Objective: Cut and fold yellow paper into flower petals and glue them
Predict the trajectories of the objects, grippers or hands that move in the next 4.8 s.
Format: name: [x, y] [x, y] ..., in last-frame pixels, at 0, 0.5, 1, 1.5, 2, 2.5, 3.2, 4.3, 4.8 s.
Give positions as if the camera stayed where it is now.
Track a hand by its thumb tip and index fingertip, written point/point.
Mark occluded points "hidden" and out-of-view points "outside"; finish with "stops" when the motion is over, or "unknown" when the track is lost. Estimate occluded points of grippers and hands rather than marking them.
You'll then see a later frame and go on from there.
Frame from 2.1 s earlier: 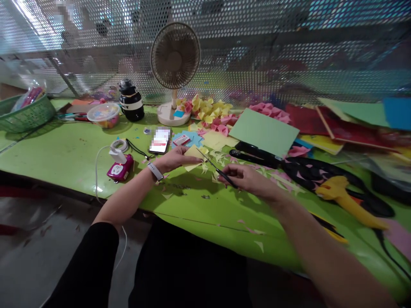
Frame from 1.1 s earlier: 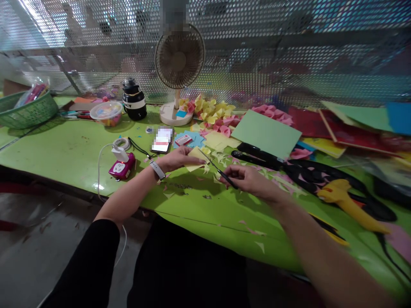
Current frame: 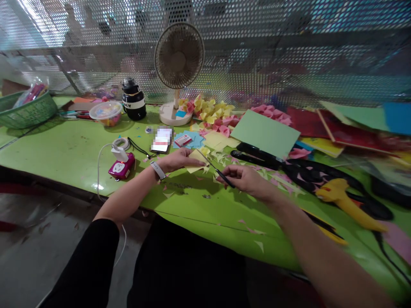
black-handled scissors: [220, 172] [235, 160] [241, 165] [244, 164] [244, 165] stops
small pale yellow paper sheet: [196, 160] [177, 164] [175, 164] stops
thin yellow paper strip: hidden hidden [197, 165] [199, 163] [201, 157] [200, 155] [200, 154] [201, 154] [212, 154]
left hand: [205, 166]/[206, 165] [182, 168]/[179, 163] [194, 165]/[196, 164] [197, 163]/[197, 163] [199, 155]/[199, 152] [198, 152]/[199, 150] [199, 154]/[200, 152] [200, 154]/[200, 153] [206, 159]/[207, 152]
right hand: [216, 180]/[218, 180] [232, 168]/[236, 170] [242, 171]/[247, 171] [242, 167]/[252, 168] [222, 163]/[223, 159] [219, 160]/[221, 159] [223, 163]/[220, 160] [225, 158]/[222, 158] [224, 154]/[221, 155]

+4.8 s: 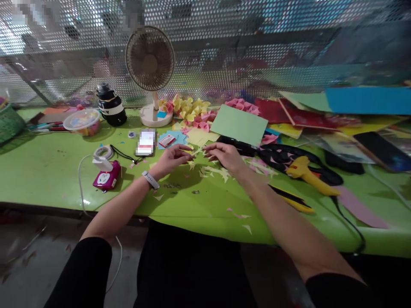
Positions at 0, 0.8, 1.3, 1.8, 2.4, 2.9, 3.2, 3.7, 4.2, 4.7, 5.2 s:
thin yellow paper strip: [195, 152] [199, 164] [196, 162] [197, 156] stops
left hand: [190, 158]/[190, 151] [197, 167]/[197, 161] [195, 161]/[196, 163] [196, 159]/[196, 159] [197, 162]/[197, 160] [197, 164]/[197, 163] [198, 164]/[197, 163] [198, 164]/[198, 162] [198, 163]/[198, 161] [198, 162]/[197, 162] [197, 159]/[192, 162]
right hand: [206, 151]/[204, 152] [206, 151]/[209, 158] [217, 146]/[213, 140] [200, 162]/[200, 159] [199, 160]/[204, 158] [199, 162]/[202, 160] [197, 164]/[200, 160] [199, 162]/[200, 156] [200, 161]/[199, 155] [198, 162]/[198, 156] [198, 164]/[197, 164]

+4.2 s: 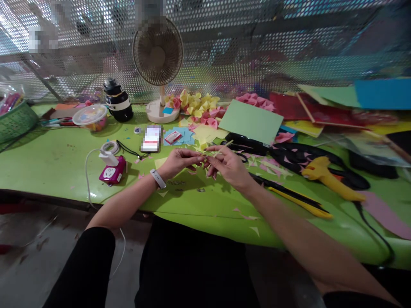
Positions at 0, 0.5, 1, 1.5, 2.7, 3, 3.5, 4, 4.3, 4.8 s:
thin yellow paper strip: [206, 154] [205, 155] [204, 155] [202, 155] [206, 156] [204, 156] [202, 156] [195, 146] [202, 153] [199, 150]
left hand: [204, 160]/[204, 158] [204, 159]/[203, 159] [204, 156]/[198, 159] [204, 157]/[199, 159] [205, 159]/[202, 157] [204, 159]/[200, 158] [204, 158]/[200, 157] [193, 143]/[190, 148] [200, 150]/[195, 156] [200, 148]/[200, 153]
right hand: [206, 158]/[206, 152] [204, 158]/[205, 153] [204, 161]/[203, 161] [202, 162]/[201, 162] [204, 160]/[199, 164] [203, 163]/[200, 162] [202, 163]/[200, 163] [212, 152]/[210, 146] [206, 159]/[202, 159] [209, 155]/[209, 156]

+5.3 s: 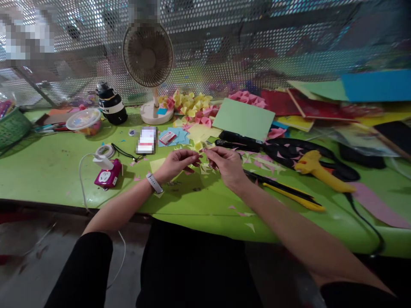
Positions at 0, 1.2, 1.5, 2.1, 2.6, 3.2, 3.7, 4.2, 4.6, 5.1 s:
right hand: [202, 153]/[204, 155] [199, 156]/[200, 160] [198, 157]/[198, 162] [196, 161]/[194, 164] [194, 162]/[193, 164] [196, 161]/[197, 162] [196, 163]/[194, 163] [197, 163]/[195, 165] [197, 161]/[196, 165] [195, 162]/[192, 165]

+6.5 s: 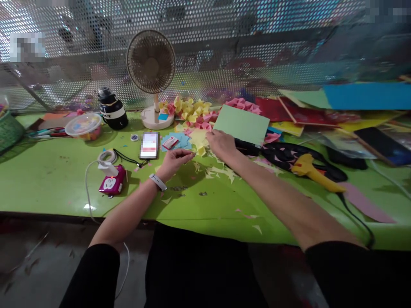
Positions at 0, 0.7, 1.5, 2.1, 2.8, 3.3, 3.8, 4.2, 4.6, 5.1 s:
thin yellow paper strip: [194, 154] [202, 162] [197, 160] [190, 154] [191, 156] [191, 155] [193, 154] [201, 162] [202, 162] hidden
yellow folded paper flower: [200, 150] [200, 150] [200, 150] [200, 150] [198, 153] [198, 156] [202, 151] [208, 148] [208, 163] [204, 160]
left hand: [196, 156]/[194, 155] [203, 165]/[199, 164] [196, 163]/[198, 159] [190, 155]/[192, 155] [192, 157]/[191, 155] [193, 156]/[193, 157] [194, 155]/[193, 154] [203, 164]/[201, 157] [201, 167]/[204, 154] [204, 162]/[197, 162]
right hand: [210, 139]/[207, 140] [204, 166]/[196, 163] [208, 166]/[201, 169] [204, 180]/[202, 183] [202, 151]/[203, 153] [207, 155]/[207, 151] [207, 155]/[209, 148] [207, 152]/[209, 151] [209, 166]/[210, 162] [228, 154]/[225, 152]

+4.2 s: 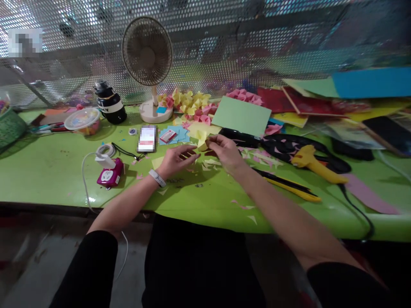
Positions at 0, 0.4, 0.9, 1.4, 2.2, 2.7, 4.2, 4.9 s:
yellow folded paper flower: [202, 139] [201, 154] [197, 151] [189, 141] [185, 141] [186, 144] stops
yellow hot glue gun: [311, 162] [311, 162] [311, 162] [312, 156] [235, 143] [213, 155] stops
left hand: [198, 156]/[196, 148] [196, 158]/[199, 146] [197, 153]/[192, 154] [193, 144]/[185, 146] [189, 146]/[185, 149] [191, 148]/[185, 152] [192, 149]/[185, 155] [192, 150]/[186, 155]
right hand: [202, 143]/[205, 143] [204, 157]/[205, 154] [222, 144]/[220, 143] [303, 165]/[316, 162] [220, 157]/[222, 152] [204, 162]/[213, 164] stops

